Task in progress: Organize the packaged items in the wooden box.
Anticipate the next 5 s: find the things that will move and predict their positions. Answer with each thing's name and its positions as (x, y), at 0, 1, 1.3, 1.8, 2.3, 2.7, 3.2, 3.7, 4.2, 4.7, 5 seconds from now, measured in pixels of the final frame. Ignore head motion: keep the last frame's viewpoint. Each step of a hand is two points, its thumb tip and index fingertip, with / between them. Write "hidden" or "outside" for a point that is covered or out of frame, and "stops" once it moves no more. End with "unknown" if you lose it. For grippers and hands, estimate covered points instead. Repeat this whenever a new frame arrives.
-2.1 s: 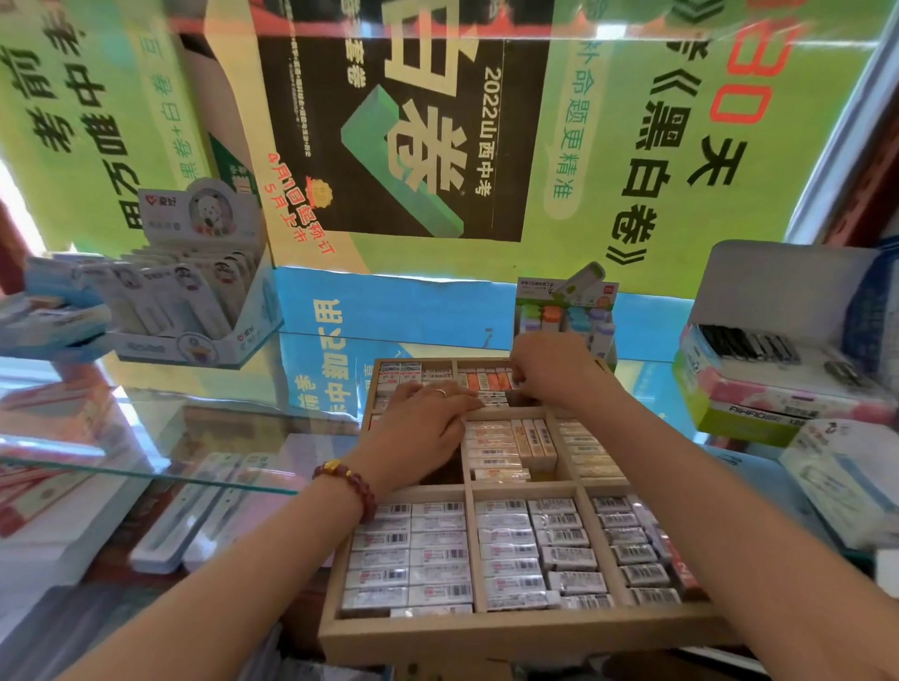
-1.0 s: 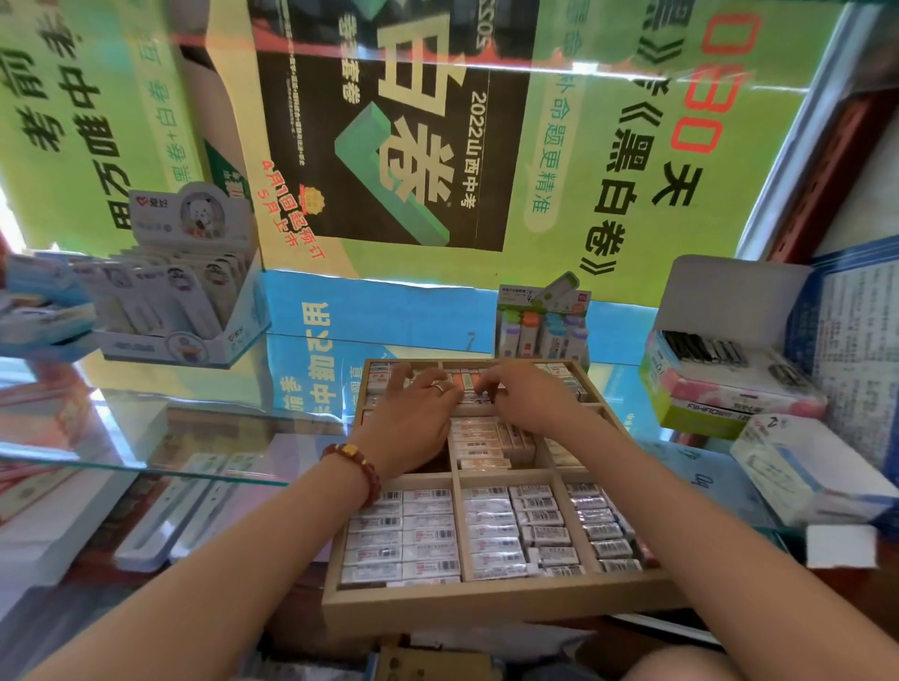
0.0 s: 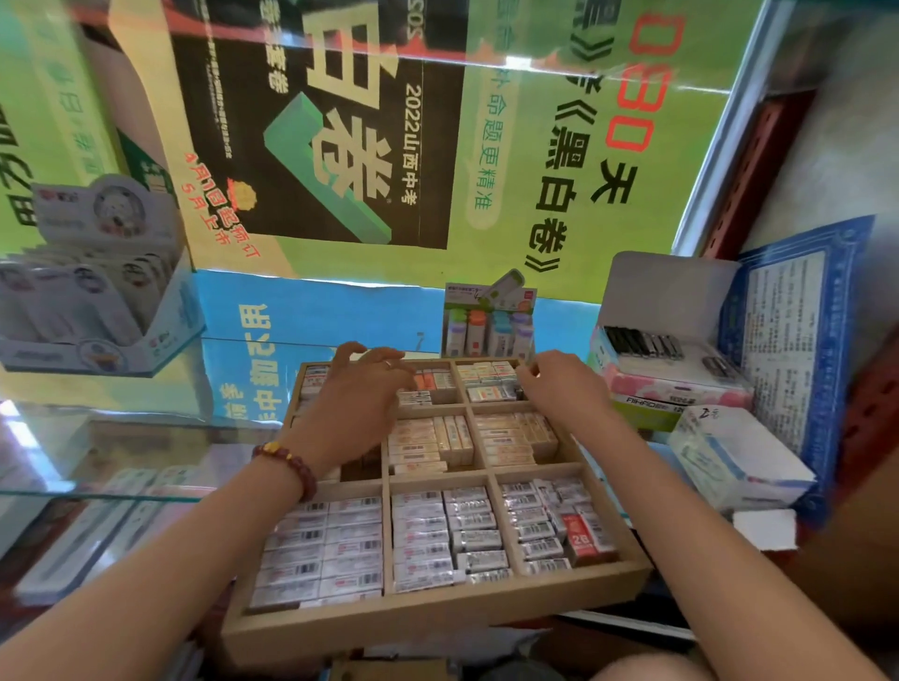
pastel wrapped eraser: (493, 392) (493, 392) (493, 392) (501, 372) (509, 370) (511, 371) (509, 371) (515, 376) (500, 381) stops
left hand: (391, 388)/(422, 380) (469, 387)/(485, 365) (463, 386)/(480, 356) (472, 398)/(488, 365) (477, 403)/(503, 389) (475, 403)/(502, 389) (473, 404)/(500, 391) (476, 408)/(500, 390) (474, 407)/(499, 403) (439, 425)/(476, 421) (390, 417)/(436, 417)
right hand: (526, 366)/(540, 386) (528, 377)/(514, 384) (521, 385)/(506, 387) (517, 372)/(490, 368) (544, 378)/(514, 381) (549, 367)/(526, 371) (543, 368)/(525, 372) (542, 384)/(511, 362) (541, 415)/(545, 432) (529, 436)/(545, 468) (542, 434)/(554, 450)

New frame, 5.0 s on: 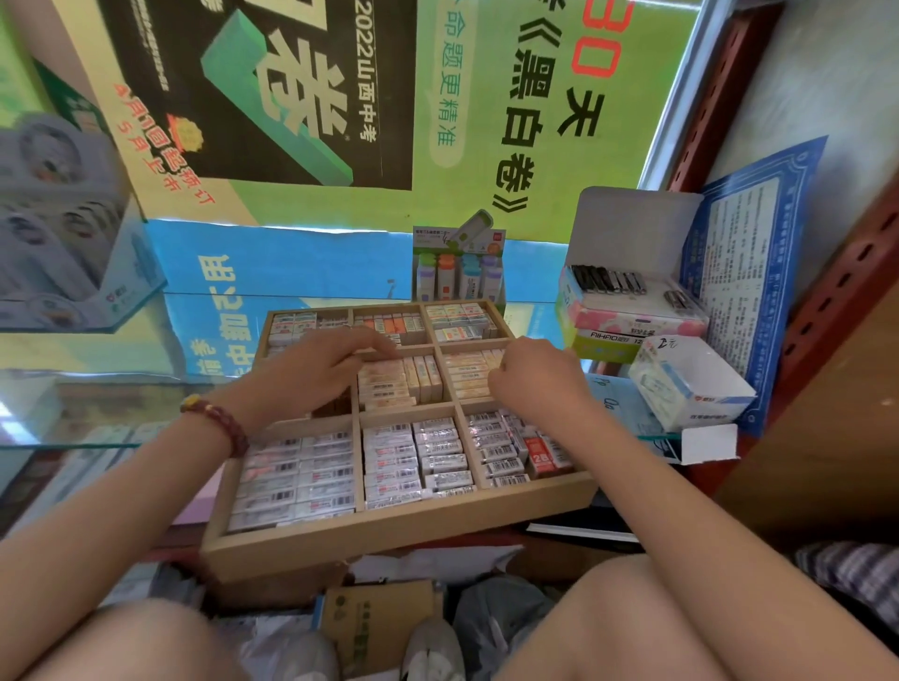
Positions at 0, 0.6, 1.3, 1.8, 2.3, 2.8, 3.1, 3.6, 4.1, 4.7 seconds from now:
small white eraser with barcode: (449, 480) (449, 480) (449, 480) (449, 480) (449, 480) (449, 480) (447, 479) (442, 477) (437, 464) (434, 478)
left hand: (357, 356)/(403, 354) (400, 401)/(428, 408) (377, 406)/(400, 402) (372, 476)/(399, 410) (403, 542)/(458, 460) (418, 550)/(454, 488) (400, 545)/(435, 492) (409, 527)/(424, 490) (416, 523)/(442, 483) (414, 506)/(439, 486)
right hand: (507, 366)/(516, 379) (503, 370)/(502, 349) (537, 427)/(516, 402) (515, 451)/(499, 429) (535, 451)/(538, 466) (486, 429)/(470, 437) (462, 478)/(439, 496) (443, 469)/(439, 466) (441, 466)/(433, 457) (447, 476)/(441, 482)

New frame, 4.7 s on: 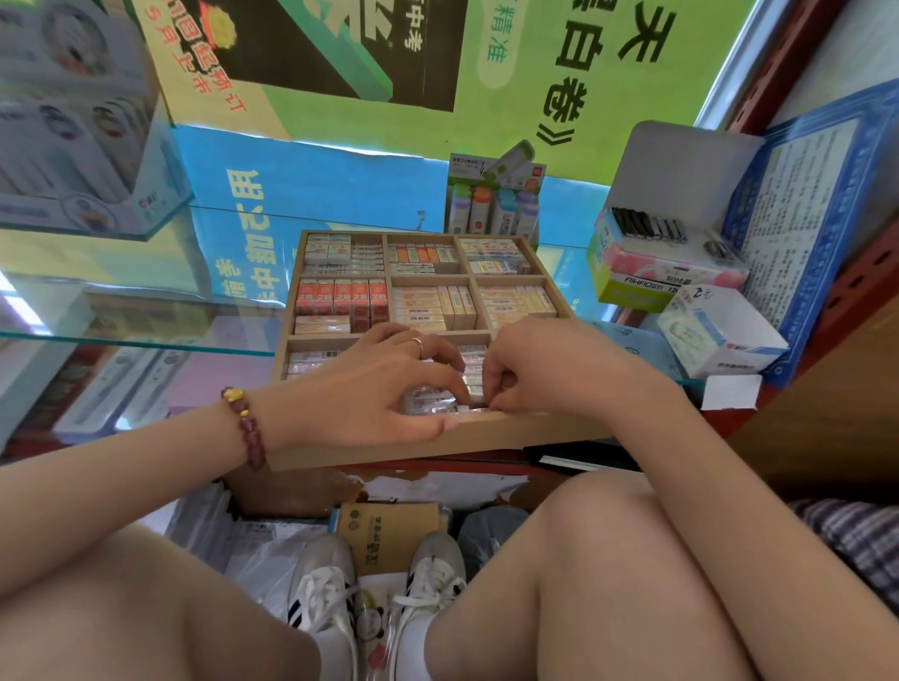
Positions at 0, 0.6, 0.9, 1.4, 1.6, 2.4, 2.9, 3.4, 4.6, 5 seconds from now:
long white wrapped eraser: (431, 406) (437, 407) (434, 409) (447, 410) (453, 409) (474, 391) (454, 404) (438, 410) hidden (440, 409)
left hand: (457, 415)/(477, 403) (457, 429)/(475, 411) (407, 382)/(464, 387) (456, 411)/(472, 409) (458, 409)/(471, 408) (486, 402)/(487, 380) (487, 400)/(478, 386) (449, 355)/(463, 354) (474, 394)/(473, 394) (467, 405)/(467, 401)
right hand: (485, 394)/(478, 400) (487, 394)/(481, 400) (486, 394)/(480, 399) (475, 401)/(476, 398) (474, 398)/(479, 393) (469, 390)/(484, 377) (530, 331)/(506, 338) (531, 352)/(519, 354) (489, 397)/(487, 392) (489, 399)/(477, 404)

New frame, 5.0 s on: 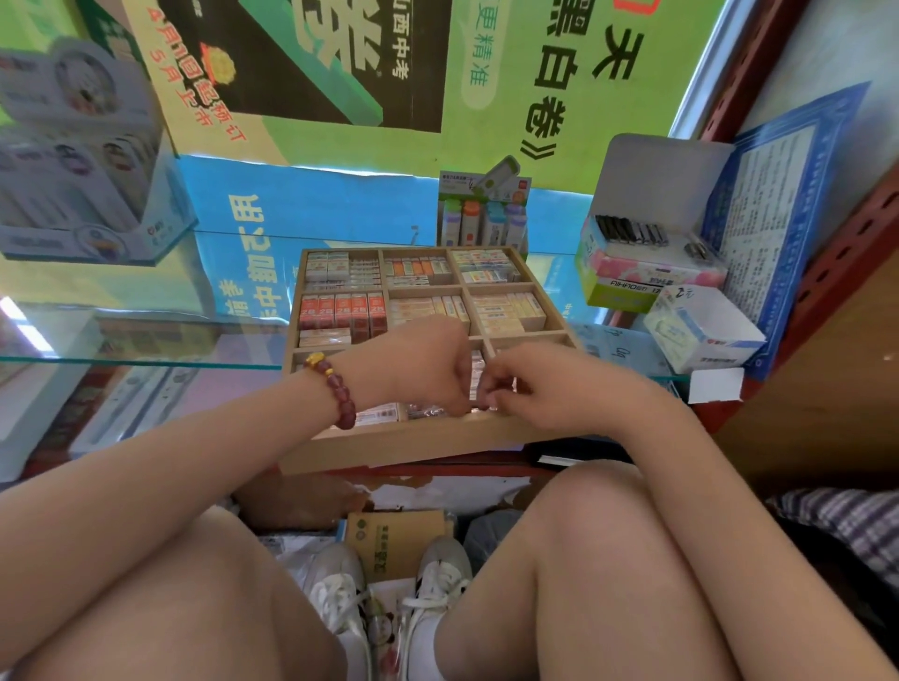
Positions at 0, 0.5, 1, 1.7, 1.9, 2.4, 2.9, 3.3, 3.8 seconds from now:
long white wrapped eraser: (438, 411) (448, 411) (458, 411) (468, 413) (452, 410) hidden hidden hidden hidden
left hand: (463, 407)/(463, 403) (470, 406)/(467, 402) (470, 404)/(461, 406) (473, 435)/(471, 394) (483, 437)/(483, 357) (480, 431)/(478, 363) (456, 431)/(481, 390) (360, 352)/(375, 332) (336, 413)/(354, 369)
right hand: (483, 399)/(472, 405) (479, 424)/(469, 408) (487, 410)/(468, 403) (483, 417)/(491, 404) (485, 375)/(511, 374) (466, 384)/(448, 354) (468, 383)/(459, 374) (448, 363)/(430, 353) (348, 410)/(348, 367)

